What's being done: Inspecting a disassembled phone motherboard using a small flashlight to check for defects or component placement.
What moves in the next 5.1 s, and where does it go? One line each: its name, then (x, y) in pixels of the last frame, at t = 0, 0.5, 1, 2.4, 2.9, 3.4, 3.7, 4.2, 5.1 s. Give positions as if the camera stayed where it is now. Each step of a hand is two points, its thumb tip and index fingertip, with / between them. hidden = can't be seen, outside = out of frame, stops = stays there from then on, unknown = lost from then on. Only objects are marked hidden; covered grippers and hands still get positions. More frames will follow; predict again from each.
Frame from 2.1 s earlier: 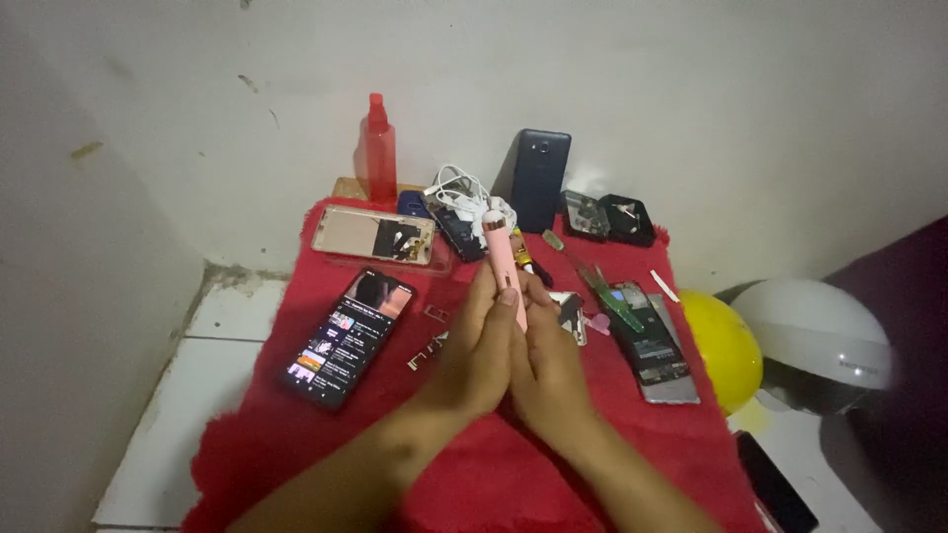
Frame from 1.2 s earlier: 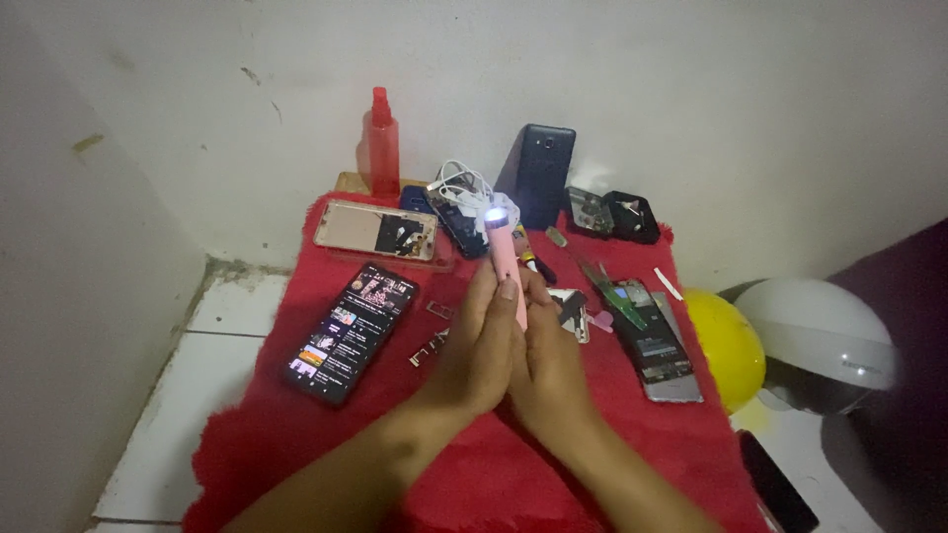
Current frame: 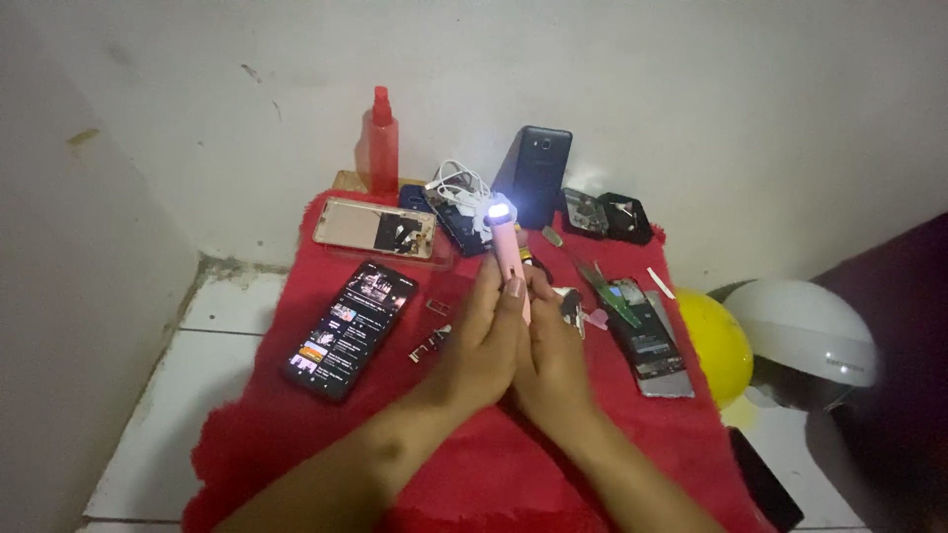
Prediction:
pink pen flashlight: (512, 271) (525, 275) (589, 314) (671, 437) (673, 433) stops
left hand: (515, 280)/(541, 264) (526, 273)/(530, 244) (559, 292)/(578, 313) (519, 425)/(526, 382) (521, 427)/(523, 383) (521, 428)/(522, 384) (514, 427)/(522, 383) (511, 422)/(513, 380) (521, 424)/(536, 374)
right hand: (493, 311)/(500, 313) (533, 299)/(527, 265) (546, 287)/(556, 272) (621, 427)/(601, 412) (622, 423)/(605, 409) (622, 424)/(610, 403) (623, 420)/(604, 410) (627, 417)/(604, 402) (622, 418)/(603, 402)

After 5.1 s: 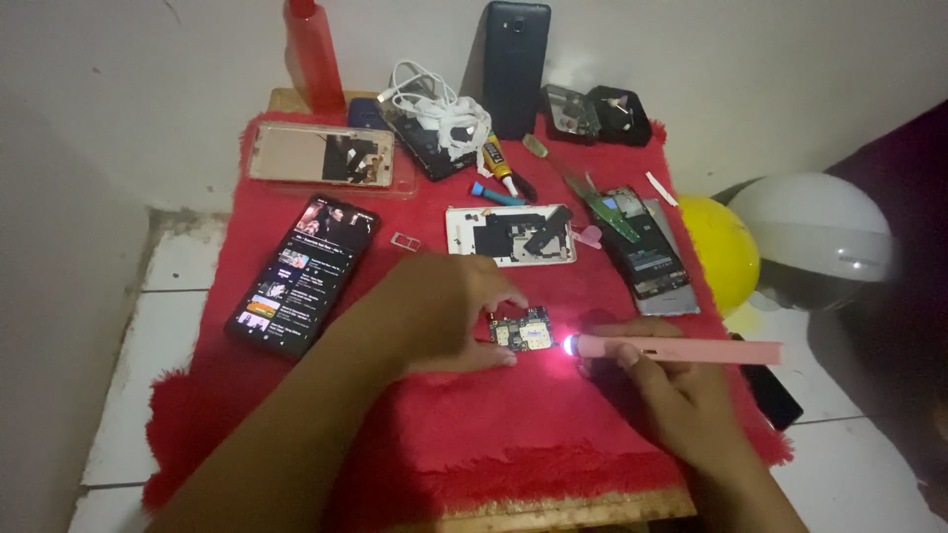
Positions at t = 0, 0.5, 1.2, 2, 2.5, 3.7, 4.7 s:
left hand: (507, 363)/(521, 305) (508, 363)/(528, 306) (506, 362)/(526, 304) (508, 364)/(530, 308) (506, 363)/(528, 310) (498, 370)/(503, 323) (495, 364)/(521, 320)

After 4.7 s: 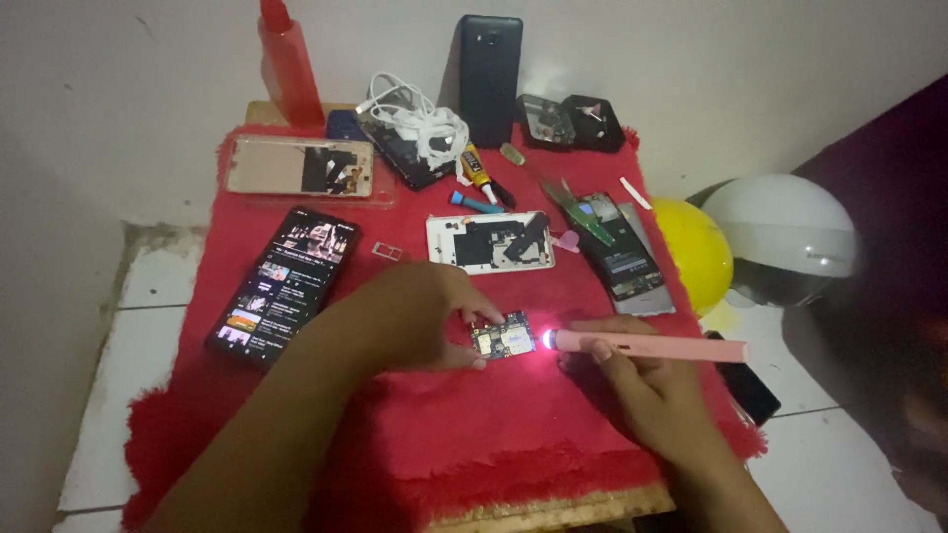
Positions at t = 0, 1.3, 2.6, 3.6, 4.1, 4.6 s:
pink pen flashlight: (646, 345) (669, 318) (640, 316) stops
right hand: (592, 341)/(573, 321) (612, 318)/(579, 316) (593, 314)/(568, 313) stops

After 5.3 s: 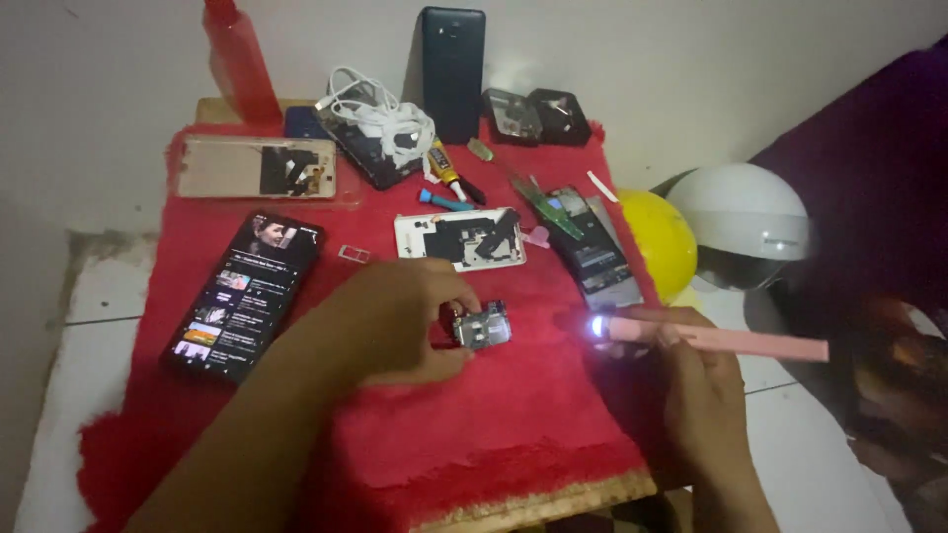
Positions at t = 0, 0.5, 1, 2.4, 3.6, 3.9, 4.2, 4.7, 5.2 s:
pink pen flashlight: (709, 339) (670, 324) (695, 324) (662, 318) stops
small phone motherboard: (481, 326) (490, 332) (519, 342) stops
left hand: (466, 359)/(476, 315) (481, 363)/(495, 319) (506, 354)/(518, 331) (507, 361)/(514, 318) stops
right hand: (661, 315)/(618, 322) (619, 308)/(590, 316) (656, 305)/(614, 330) (610, 312)/(578, 316) stops

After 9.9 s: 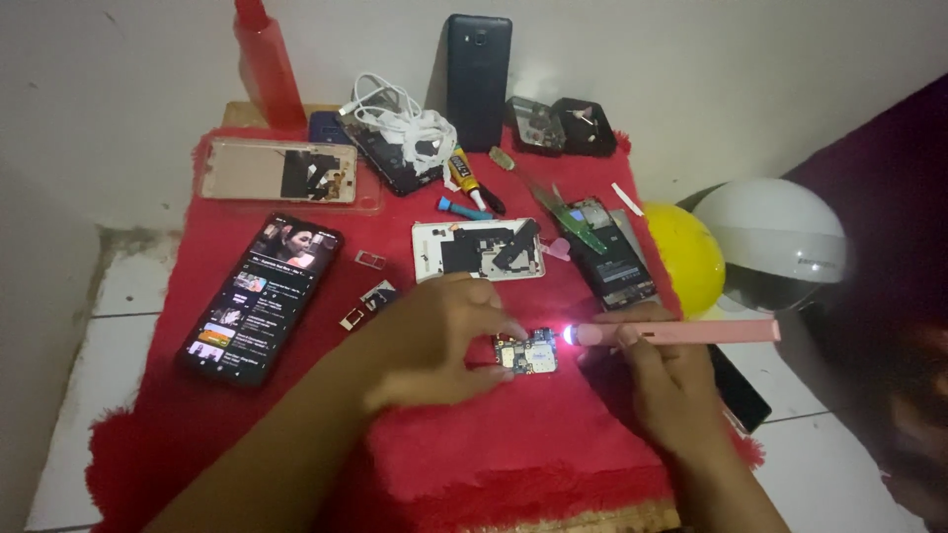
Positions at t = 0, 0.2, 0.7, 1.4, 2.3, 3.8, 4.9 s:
left hand: (507, 377)/(522, 340) (507, 376)/(523, 339) (509, 376)/(522, 340) (507, 375)/(519, 340) (507, 376)/(520, 336) (509, 373)/(521, 338) (505, 383)/(503, 332)

